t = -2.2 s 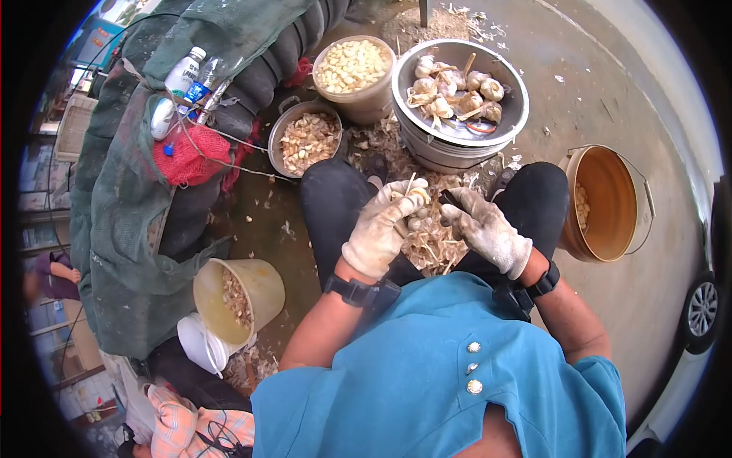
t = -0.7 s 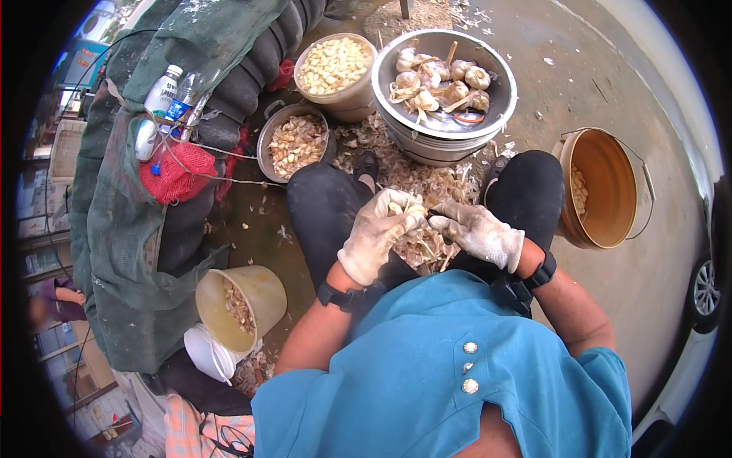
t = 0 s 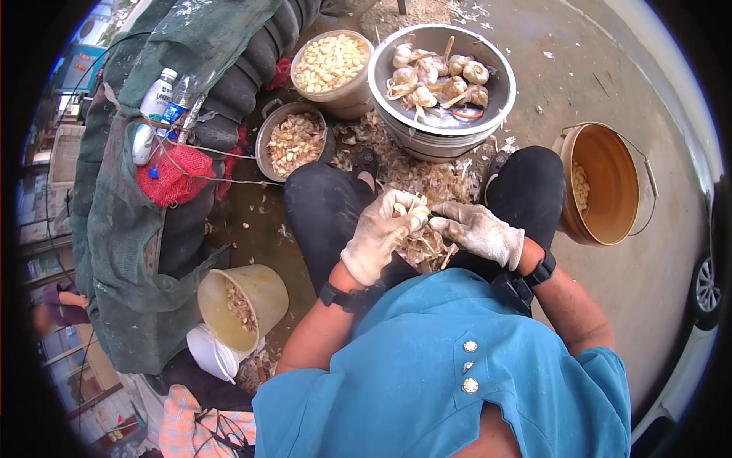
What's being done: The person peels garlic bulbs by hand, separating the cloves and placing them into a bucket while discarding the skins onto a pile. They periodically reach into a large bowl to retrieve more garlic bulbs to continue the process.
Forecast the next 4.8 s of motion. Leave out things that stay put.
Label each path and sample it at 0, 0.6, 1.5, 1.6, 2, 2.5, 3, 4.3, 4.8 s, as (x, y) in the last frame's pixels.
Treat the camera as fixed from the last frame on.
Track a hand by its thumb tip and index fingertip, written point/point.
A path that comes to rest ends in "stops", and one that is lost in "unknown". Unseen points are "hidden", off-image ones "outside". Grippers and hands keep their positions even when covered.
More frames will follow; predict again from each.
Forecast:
left hand: (420, 217)/(421, 205) (411, 208)/(416, 202) (399, 213)/(401, 210) (402, 216)/(405, 213) (406, 221)/(414, 216) (399, 211)/(407, 210) (414, 215)/(414, 209) (384, 198)/(410, 195) (398, 217)/(409, 213)
right hand: (433, 225)/(431, 215) (436, 222)/(429, 218) (423, 229)/(423, 223) (420, 231)/(422, 223) (428, 234)/(419, 227) (435, 230)/(424, 221) (430, 230)/(430, 220) (428, 233)/(425, 233) (426, 219)/(438, 212)

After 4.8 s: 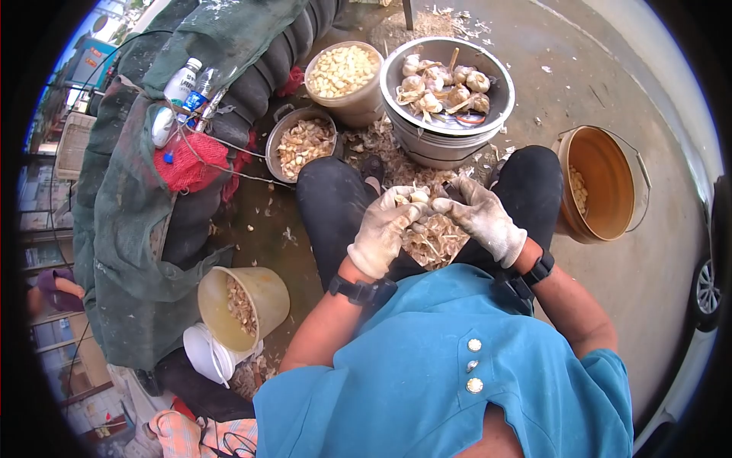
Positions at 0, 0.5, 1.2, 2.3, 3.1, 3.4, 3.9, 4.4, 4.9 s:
small dark paring knife: (453, 192) (446, 200) (447, 195) (450, 185) hidden hidden (462, 178) hidden hidden
pale garlic clove: (420, 199) (427, 214) (425, 211) (436, 202) (443, 190) (448, 190) (447, 190) (464, 186) (514, 175)
left hand: (411, 198)/(420, 196) (430, 222)/(429, 217) (411, 205)/(429, 212) (420, 200)/(429, 203) (406, 192)/(417, 191) (416, 184)/(430, 193) (433, 188)/(441, 198) (443, 201)/(445, 209) (436, 188)/(440, 199)
right hand: (436, 202)/(446, 199) (440, 205)/(443, 214) (437, 204)/(434, 219) (445, 195)/(441, 204) (455, 185)/(440, 192) (463, 182)/(447, 189) (453, 189)/(443, 190) (474, 177)/(460, 182) (521, 164)/(506, 172)

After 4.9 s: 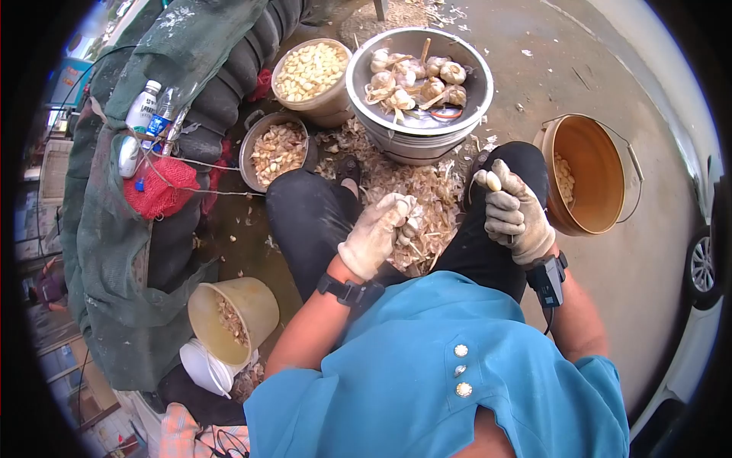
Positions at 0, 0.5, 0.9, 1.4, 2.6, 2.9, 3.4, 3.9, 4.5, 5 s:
pale garlic clove: (493, 181) (501, 184) (579, 177) hidden hidden hidden hidden hidden hidden hidden
left hand: (406, 202)/(413, 211) (414, 200)/(423, 207) (415, 210)/(427, 196) (416, 222)/(421, 185) (417, 222)/(424, 207) (418, 214)/(428, 214) (408, 201)/(427, 210) (398, 201)/(422, 204) (385, 186)/(418, 201) (383, 198)/(405, 194)
right hand: (501, 168)/(484, 179) (507, 178)/(492, 182) (603, 165)/(592, 168) (426, 216)/(439, 229) (435, 229)/(431, 221) (436, 228)/(430, 228) (434, 226)/(433, 242) (430, 215)/(427, 230) (428, 229)/(423, 242) (422, 232)/(426, 245)

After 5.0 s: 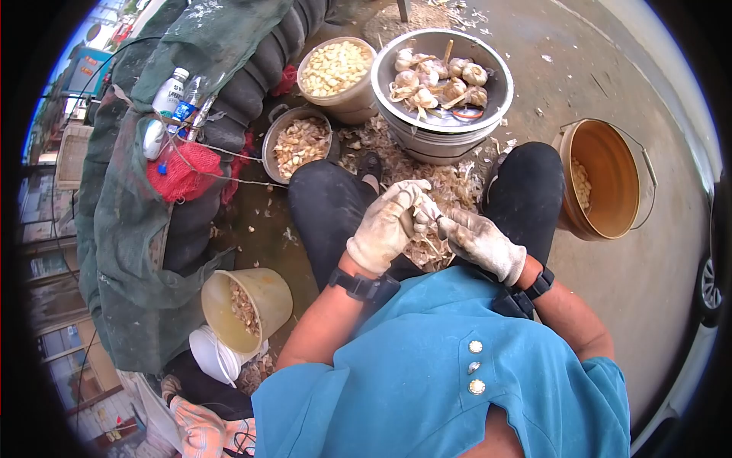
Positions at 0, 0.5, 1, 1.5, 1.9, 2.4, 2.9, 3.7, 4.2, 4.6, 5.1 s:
pale garlic clove: (426, 208) (418, 207) (421, 214) (420, 208) (418, 203) (415, 211) (418, 217) hidden hidden (407, 202) (431, 207)
left hand: (406, 187)/(427, 186) (409, 207)/(421, 189) (422, 223)/(428, 203) (425, 237)/(431, 220) (391, 200)/(411, 193) (395, 203)/(419, 202) (396, 213)/(425, 209) (417, 226)/(428, 207) (404, 211)/(431, 199) (400, 190)/(424, 200) (435, 216)/(431, 180)
right hand: (442, 222)/(445, 236) (445, 224)/(443, 216) (441, 226)/(447, 217) (442, 233)/(443, 229) (438, 239)/(434, 231) (437, 220)/(433, 217) (437, 225)/(423, 219) (439, 217)/(437, 232) (436, 213)/(422, 216) (432, 240)/(421, 235) (446, 198)/(438, 207)

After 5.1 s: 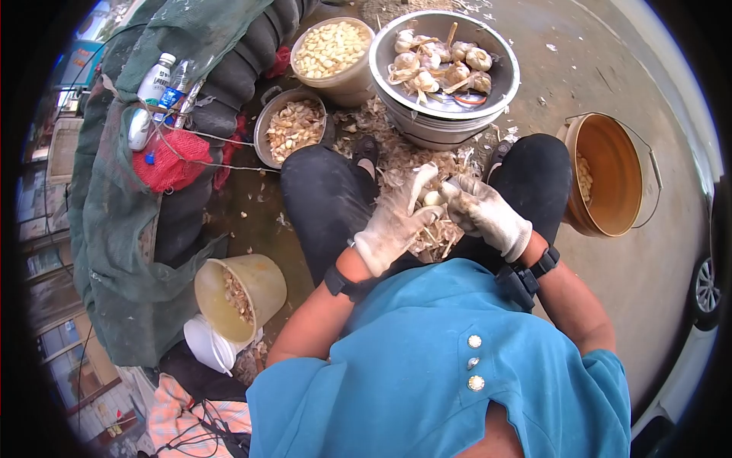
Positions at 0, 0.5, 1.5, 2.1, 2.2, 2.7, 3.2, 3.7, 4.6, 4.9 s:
small dark paring knife: hidden hidden hidden hidden hidden (416, 80) (431, 113) hidden hidden (451, 160)
pale garlic clove: (432, 199) (449, 190) hidden hidden hidden hidden hidden hidden hidden hidden
garlic bulb with dry stalk: (424, 82) (424, 82) (424, 82) (419, 83) (420, 84) (400, 95) (399, 146) (403, 174) (417, 184) (419, 179)
left hand: (436, 209)/(433, 170) (451, 204)/(453, 163) (404, 123)/(411, 127) (394, 108)/(405, 115) (394, 107)/(407, 114) (386, 93)/(389, 86) (378, 142)/(408, 150) (379, 173)/(406, 174) (388, 187)/(417, 175) (411, 186)/(419, 169)
right hand: (449, 191)/(439, 199) (466, 180)/(454, 191) (469, 76)/(477, 79) (411, 80)/(430, 81) (414, 80)/(432, 82) (404, 109)/(407, 81) (421, 130)/(416, 135) (401, 193)/(418, 165) (445, 160)/(439, 179) (433, 178)/(438, 184)

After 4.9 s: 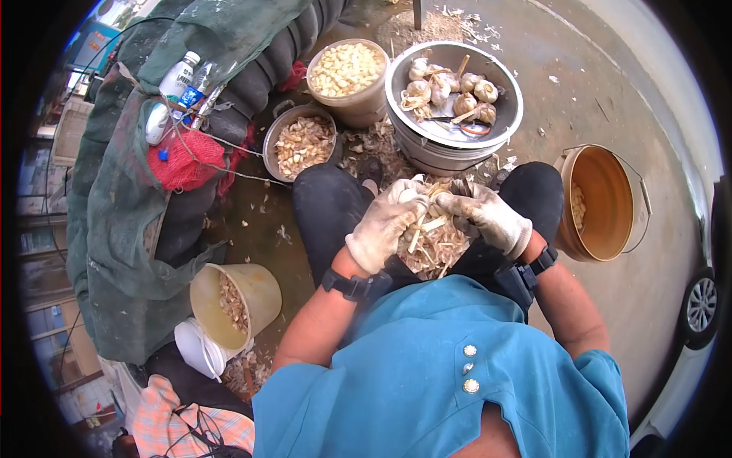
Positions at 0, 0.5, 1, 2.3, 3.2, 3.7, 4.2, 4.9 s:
garlic bulb with dry stalk: (430, 202) (477, 178) (507, 133) (470, 188) (433, 200) (433, 209) (449, 209) (446, 209)
left hand: (423, 208)/(430, 192) (370, 153)/(372, 137) (433, 114)/(435, 101) (400, 151)/(417, 156) (431, 213)/(437, 190) (421, 212)/(441, 190) (367, 199)/(380, 191) (292, 194)/(305, 204)
right hand: (444, 202)/(447, 207) (493, 174)/(473, 178) (519, 141)/(511, 140) (483, 179)/(472, 195) (444, 191)/(423, 198) (459, 198)/(440, 202) (458, 207)/(443, 201) (458, 198)/(447, 205)

